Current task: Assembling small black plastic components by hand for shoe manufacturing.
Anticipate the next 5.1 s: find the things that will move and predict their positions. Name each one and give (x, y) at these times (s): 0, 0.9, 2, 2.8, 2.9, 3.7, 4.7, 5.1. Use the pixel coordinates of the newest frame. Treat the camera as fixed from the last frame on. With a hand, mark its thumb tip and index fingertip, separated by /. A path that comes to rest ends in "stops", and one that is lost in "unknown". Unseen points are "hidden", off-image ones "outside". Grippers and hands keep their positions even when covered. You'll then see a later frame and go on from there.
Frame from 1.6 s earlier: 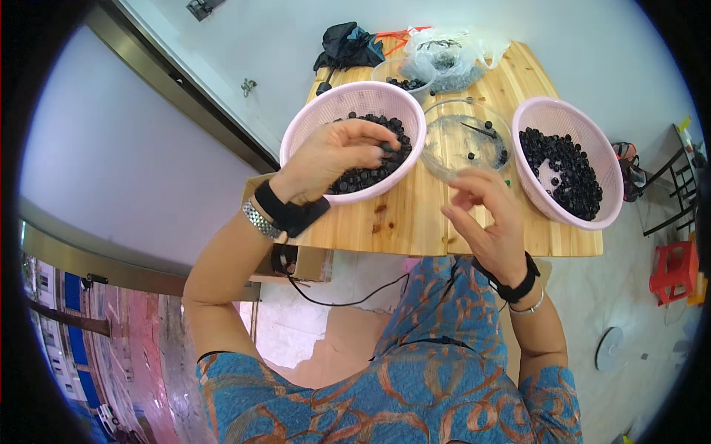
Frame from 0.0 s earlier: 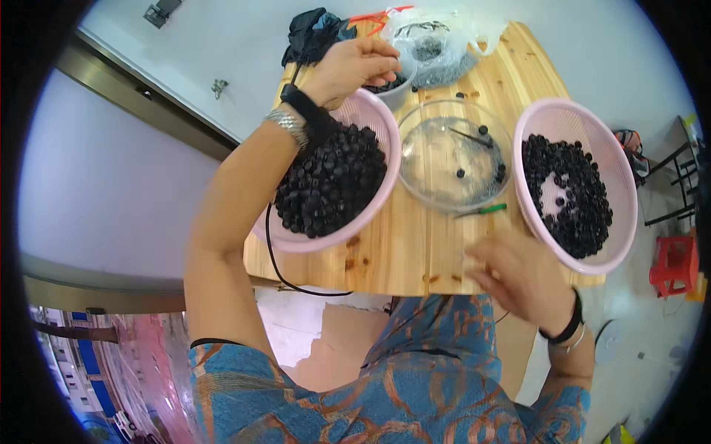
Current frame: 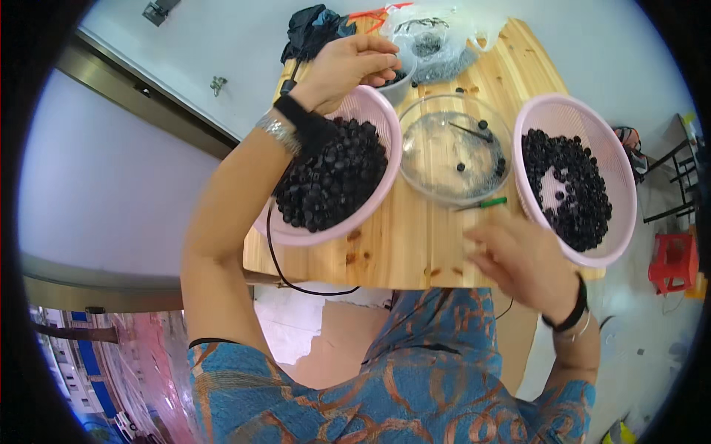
small black plastic insert: hidden (367, 312) (442, 337) (484, 330) (490, 331) (471, 318) (481, 306) (479, 317)
round black plastic cap: hidden hidden hidden hidden hidden hidden (490, 318) (481, 331)
left hand: (391, 56)/(394, 50) (357, 312)/(369, 304) (441, 346)/(442, 322) (480, 341)/(486, 320) (483, 339)/(490, 319) (463, 323)/(470, 310) (475, 315)/(482, 294) (467, 326)/(484, 305)
right hand: (479, 258)/(480, 237) (427, 158)/(425, 149) (463, 342)/(455, 334) (496, 337)/(498, 333) (503, 341)/(507, 335) (562, 179)/(565, 171) (494, 328)/(497, 315) (499, 330)/(500, 313)

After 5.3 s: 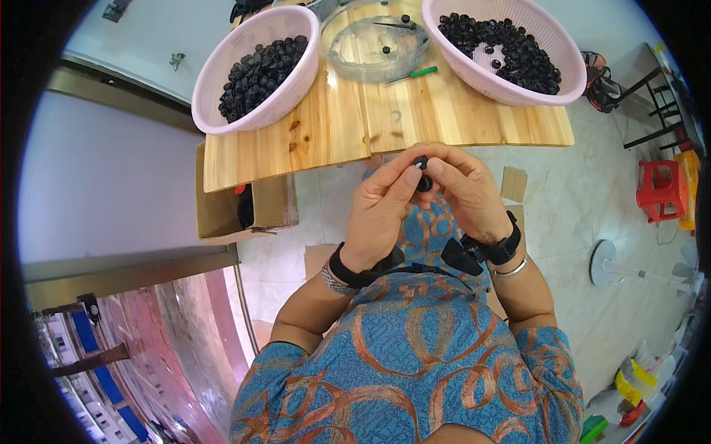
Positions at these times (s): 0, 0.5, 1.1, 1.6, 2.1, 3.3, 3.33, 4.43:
small black plastic insert: (421, 162) (417, 171) (421, 180) (420, 182) (425, 188) (454, 171) (454, 171) (422, 189)
round black plastic cap: (424, 183) (415, 190) (415, 195) (416, 199) (421, 206) (403, 168) (403, 168) (403, 184)
left hand: (411, 173)/(426, 150) (411, 181)/(414, 159) (411, 188)/(417, 171) (405, 187)/(413, 175) (411, 191)/(415, 180) (393, 179)/(398, 158) (393, 179)/(398, 157) (389, 192)/(399, 172)
right hand: (433, 165)/(416, 156) (431, 172)/(415, 164) (432, 184)/(420, 169) (427, 194)/(423, 172) (430, 201)/(430, 178) (461, 176)/(451, 162) (461, 177)/(451, 163) (425, 200)/(428, 183)

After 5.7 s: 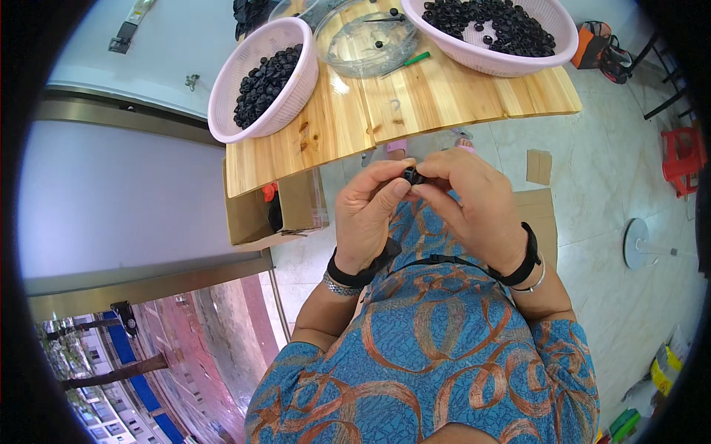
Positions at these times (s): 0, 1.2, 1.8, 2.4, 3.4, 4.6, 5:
small black plastic insert: (419, 178) (422, 188) (427, 199) (427, 191) (416, 148) (475, 147) (428, 162)
round black plastic cap: (409, 175) (417, 187) (423, 198) (423, 190) (406, 149) (418, 158) (411, 160)
left hand: (400, 184)/(406, 163) (406, 189)/(417, 175) (408, 192)/(424, 186) (410, 182)/(423, 183) (400, 162)/(401, 141) (402, 165)/(414, 145) (397, 169)/(405, 147)
right hand: (424, 191)/(428, 172) (428, 198)/(430, 179) (429, 215)/(427, 184) (429, 210)/(429, 179) (422, 161)/(417, 142) (484, 156)/(471, 140) (428, 177)/(433, 156)

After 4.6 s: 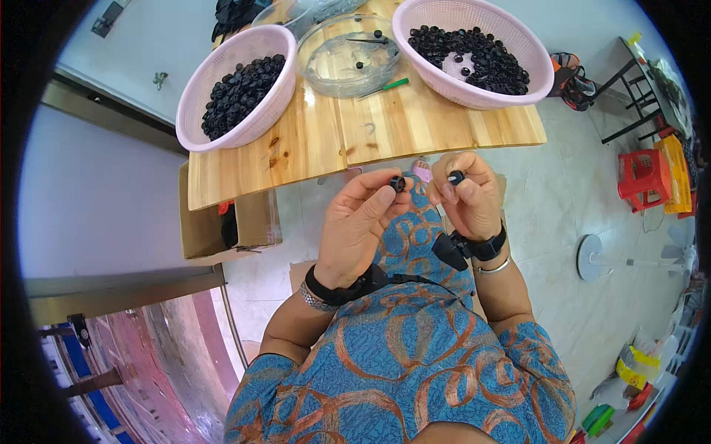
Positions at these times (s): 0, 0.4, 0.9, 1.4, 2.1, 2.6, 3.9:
small black plastic insert: (455, 178) (410, 190) (400, 190) (407, 192) (408, 191) (415, 191) (428, 189)
round black plastic cap: (398, 184) (391, 186) (378, 182) (392, 187) (395, 189) (398, 185) hidden
left hand: (383, 190)/(393, 171) (378, 194)/(386, 173) (363, 191)/(377, 170) (375, 197)/(387, 173) (384, 197)/(391, 175) (382, 194)/(395, 173) unknown
right hand: (464, 187)/(451, 170) (409, 204)/(416, 184) (405, 205)/(415, 189) (411, 207)/(421, 190) (415, 207)/(424, 193) (418, 206)/(424, 191) (431, 203)/(439, 189)

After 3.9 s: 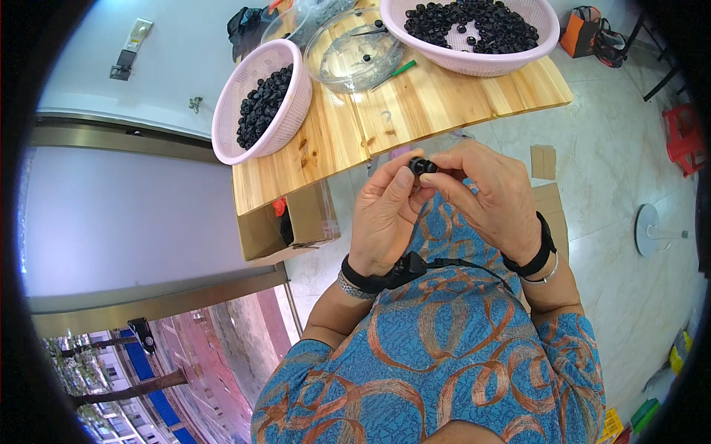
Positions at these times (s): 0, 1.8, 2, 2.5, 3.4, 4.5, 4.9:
small black plastic insert: (430, 168) (426, 195) (428, 198) (426, 191) (418, 171) (409, 171) (403, 174)
round black plastic cap: hidden (422, 195) (424, 198) (421, 192) (416, 171) (406, 172) (400, 174)
right hand: (434, 181)/(441, 166) (429, 209)/(444, 187) (432, 218)/(446, 192) (425, 214)/(431, 178) (423, 185)/(437, 160) (416, 190)/(409, 161) (411, 189)/(402, 162)

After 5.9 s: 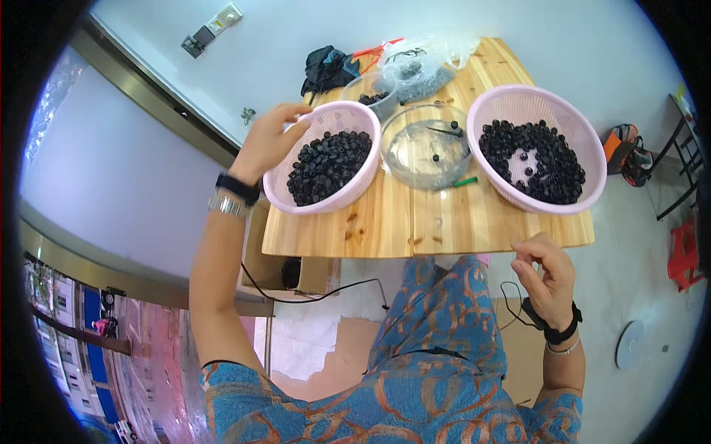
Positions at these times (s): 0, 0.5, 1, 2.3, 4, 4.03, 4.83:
small black plastic insert: hidden hidden hidden (419, 270) (384, 250) stops
left hand: (304, 121)/(306, 104) (366, 94)/(366, 92) (369, 97)/(370, 92) (412, 272)/(420, 261) (374, 253)/(385, 243) stops
right hand: (515, 263)/(517, 249) (516, 278)/(521, 259) (516, 266)/(520, 247) (457, 95)/(460, 91) (434, 151)/(431, 142) (434, 150)/(430, 142) (449, 159)/(453, 150)

